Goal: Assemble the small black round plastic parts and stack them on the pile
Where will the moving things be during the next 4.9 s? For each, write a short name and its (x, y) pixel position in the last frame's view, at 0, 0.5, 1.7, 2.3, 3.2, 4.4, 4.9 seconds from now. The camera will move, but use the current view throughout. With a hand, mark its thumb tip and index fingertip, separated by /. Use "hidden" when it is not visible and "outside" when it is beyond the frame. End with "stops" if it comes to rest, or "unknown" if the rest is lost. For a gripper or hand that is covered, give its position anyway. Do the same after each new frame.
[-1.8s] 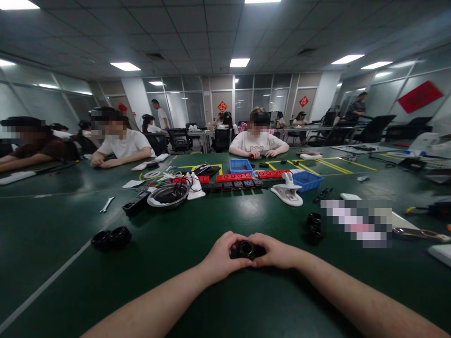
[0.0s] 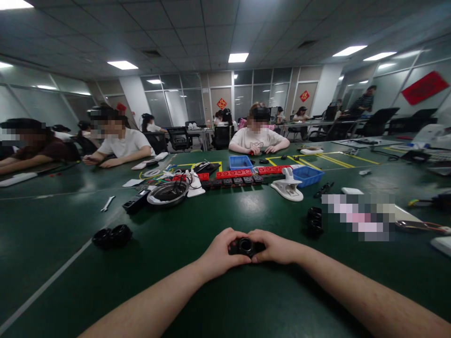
right hand: (253, 263)/(243, 251) (244, 265)/(249, 249) (250, 269)/(250, 249) (250, 266)/(243, 248) (252, 265)/(246, 250) (253, 263)/(247, 251) (243, 262)/(251, 249)

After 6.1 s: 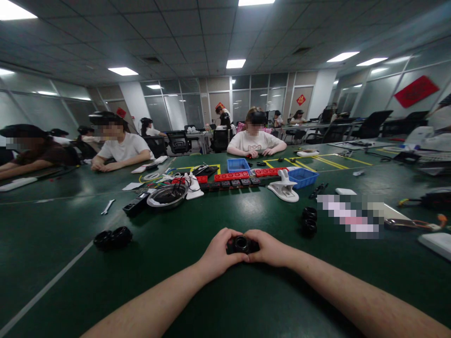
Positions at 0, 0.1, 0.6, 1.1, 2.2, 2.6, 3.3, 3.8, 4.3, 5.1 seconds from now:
right hand: (245, 260)/(244, 248) (245, 262)/(246, 247) (239, 263)/(239, 240) (247, 261)/(242, 248) (246, 264)/(242, 249) (249, 261)/(243, 250) (243, 263)/(246, 246) (249, 262)/(244, 249) (248, 260)/(244, 250) (251, 281)/(241, 241)

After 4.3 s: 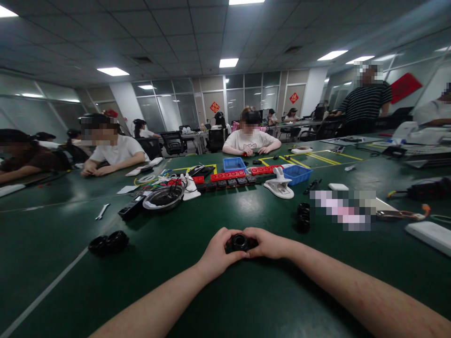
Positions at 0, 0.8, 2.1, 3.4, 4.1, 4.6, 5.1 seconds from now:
black round threaded plastic fitting: (239, 241) (239, 242) (215, 230) (88, 268) stops
black plastic ring nut: (240, 243) (243, 246) (247, 230) (246, 232) (236, 237) (152, 263) (58, 255)
left hand: (246, 254)/(244, 235) (245, 258)/(237, 232) (222, 239)/(218, 222) (91, 267)/(62, 256) (245, 250)/(241, 231) (159, 271)/(157, 257) (65, 254)/(46, 258)
right hand: (246, 258)/(242, 247) (249, 277)/(238, 239) (246, 239)/(243, 222) (245, 240)/(241, 220) (248, 225)/(245, 212) (245, 228)/(242, 216) (243, 229)/(241, 216)

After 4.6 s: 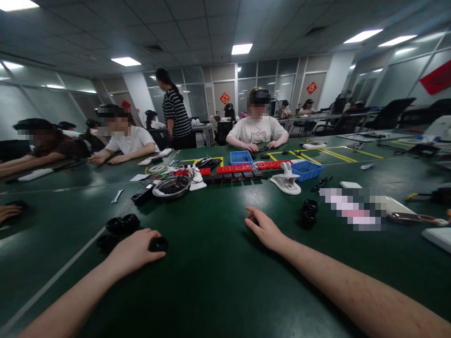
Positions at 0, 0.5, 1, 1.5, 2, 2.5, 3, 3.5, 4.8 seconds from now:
black plastic ring nut: (159, 244) (79, 230) (85, 239) (99, 241) (103, 238) stops
black round plastic fitting with nut: (310, 207) (310, 207) (310, 207) (310, 207) (310, 207) (298, 203) (233, 227) (236, 230) (237, 235)
left hand: (165, 251)/(163, 239) (85, 230)/(71, 231) (97, 233)/(87, 228) (111, 236)/(94, 233) (218, 264)/(221, 240) (253, 247)/(252, 229) (240, 240)/(237, 213) (236, 242)/(239, 224) (241, 248)/(240, 229)
right hand: (247, 220)/(245, 208) (245, 221)/(244, 208) (245, 222)/(243, 211) (246, 225)/(243, 212) (310, 185)/(312, 186) (294, 197)/(296, 195) (239, 233)/(233, 218) (242, 245)/(236, 234) (246, 251)/(238, 240)

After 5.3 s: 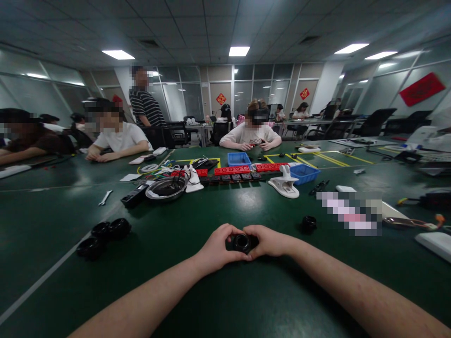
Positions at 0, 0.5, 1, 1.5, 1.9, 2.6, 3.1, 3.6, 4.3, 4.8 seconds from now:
left hand: (248, 259)/(243, 238) (245, 249)/(238, 234) (244, 252)/(242, 234) (244, 251)/(242, 234) (245, 249)/(237, 234) (244, 251)/(243, 232) (245, 252)/(242, 234) (243, 248)/(238, 232) (242, 251)/(246, 232) (245, 254)/(240, 235)
right hand: (248, 261)/(244, 245) (236, 253)/(242, 237) (245, 254)/(240, 245) (246, 253)/(241, 244) (239, 253)/(245, 241) (245, 255)/(241, 244) (245, 254)/(242, 243) (237, 254)/(239, 235) (247, 256)/(241, 243) (244, 258)/(244, 242)

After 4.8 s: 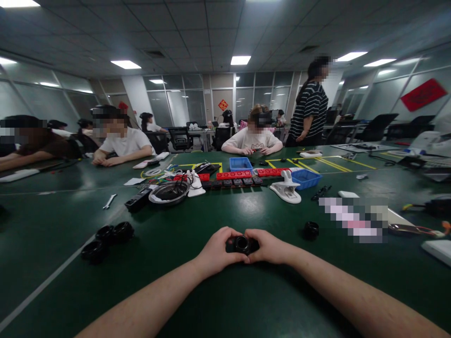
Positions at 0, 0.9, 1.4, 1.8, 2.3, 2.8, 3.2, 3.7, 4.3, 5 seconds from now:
right hand: (246, 264)/(246, 248) (249, 263)/(242, 252) (247, 266)/(245, 249) (238, 260)/(243, 243) (248, 261)/(242, 250) (246, 262)/(245, 249) (240, 259)/(246, 245) (245, 263)/(241, 249) (249, 261)/(242, 250) (240, 255)/(244, 242)

